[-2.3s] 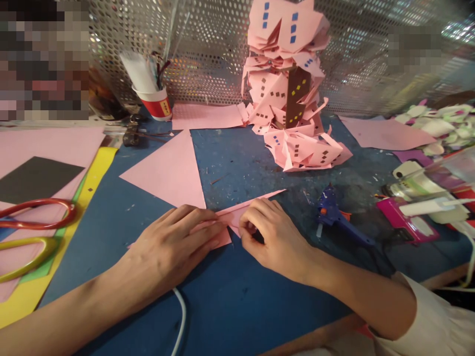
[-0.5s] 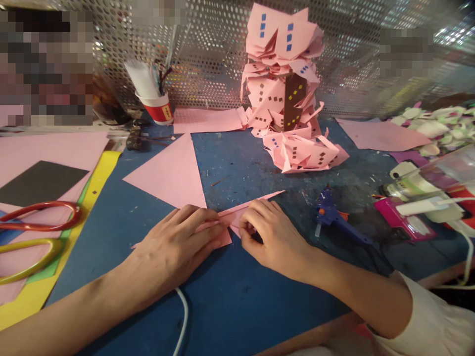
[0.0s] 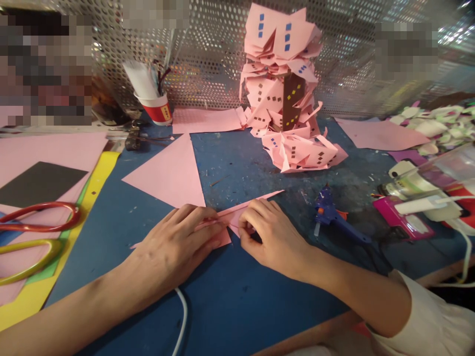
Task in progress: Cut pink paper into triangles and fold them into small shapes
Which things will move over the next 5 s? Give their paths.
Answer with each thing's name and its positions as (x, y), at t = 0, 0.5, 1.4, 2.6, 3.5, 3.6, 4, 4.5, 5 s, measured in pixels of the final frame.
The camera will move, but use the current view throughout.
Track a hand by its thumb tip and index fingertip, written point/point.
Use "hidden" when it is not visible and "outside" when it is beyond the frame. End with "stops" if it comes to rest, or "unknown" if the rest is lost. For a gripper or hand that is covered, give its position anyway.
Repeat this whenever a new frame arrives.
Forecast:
right hand: (245, 228)/(246, 233) (245, 228)/(246, 232) (243, 231)/(229, 229) (252, 233)/(232, 236) (257, 235)/(236, 238) (256, 235)/(236, 239) (256, 237)/(239, 242) stops

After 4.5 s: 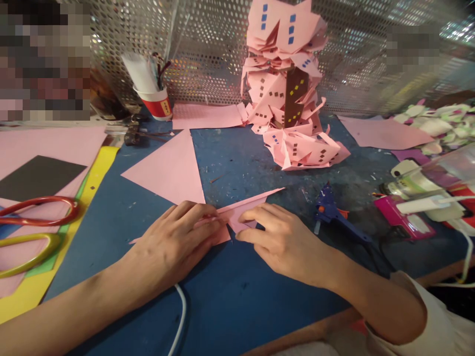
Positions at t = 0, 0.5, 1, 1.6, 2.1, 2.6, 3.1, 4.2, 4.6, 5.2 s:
left hand: (213, 236)/(224, 228) (213, 236)/(224, 228) (214, 236)/(222, 230) (216, 239)/(227, 224) (218, 239)/(225, 218) (216, 238)/(223, 222) (216, 238)/(225, 222) (213, 236)/(228, 228) (210, 234)/(220, 231) (213, 237)/(222, 234)
right hand: (255, 236)/(240, 240) (257, 233)/(241, 238) (256, 231)/(241, 235) (250, 228)/(229, 227) (247, 226)/(227, 224) (251, 230)/(235, 235) (257, 232)/(239, 234) (256, 216)/(251, 218) (254, 220)/(249, 221) (251, 221)/(240, 220)

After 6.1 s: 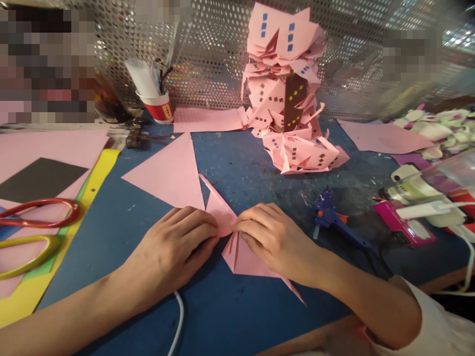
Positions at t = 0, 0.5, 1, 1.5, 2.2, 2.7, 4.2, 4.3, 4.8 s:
right hand: (246, 234)/(236, 234) (246, 236)/(235, 236) (239, 233)/(235, 235) (229, 233)/(231, 229) (231, 230)/(231, 227) (236, 226)/(231, 228) stops

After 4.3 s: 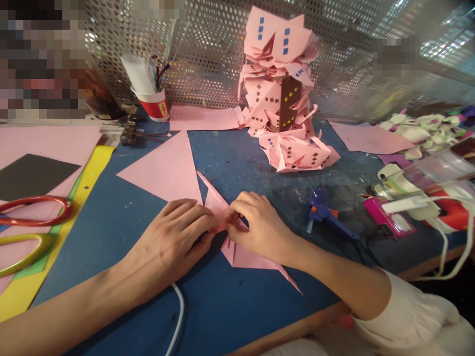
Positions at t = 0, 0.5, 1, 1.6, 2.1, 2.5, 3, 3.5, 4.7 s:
left hand: (212, 230)/(220, 229) (211, 237)/(221, 239) (213, 238)/(220, 241) (211, 241)/(217, 243) (212, 243)/(217, 243) (209, 244)/(215, 244) (209, 243)/(220, 239) (214, 244)/(227, 235) (220, 247)/(231, 232)
right hand: (233, 223)/(230, 223) (233, 223)/(230, 223) (232, 226)/(230, 223) (235, 223)/(230, 222) (234, 225)/(230, 223) (238, 224)/(230, 222) (238, 219)/(229, 222) (240, 212)/(234, 213) (236, 214)/(234, 213)

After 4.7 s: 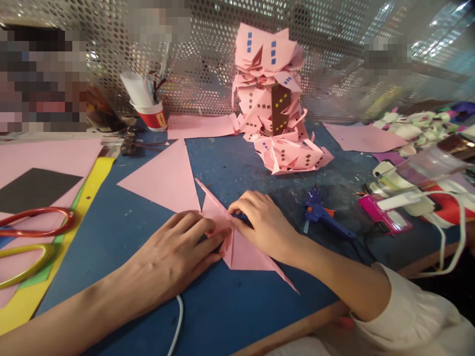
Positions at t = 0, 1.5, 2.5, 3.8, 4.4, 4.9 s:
folded pink paper piece: (229, 224) (228, 236) (223, 215) (273, 189) (241, 215) (237, 221)
left hand: (218, 250)/(228, 235) (203, 227)/(211, 218) (190, 208)/(191, 208) (200, 222)/(208, 203) (200, 217)/(207, 223) (213, 226)/(211, 227)
right hand: (234, 217)/(231, 216) (236, 224)/(236, 228) (257, 203)/(248, 211) (274, 198)/(260, 196) (249, 208)/(241, 200) (243, 216)/(236, 208)

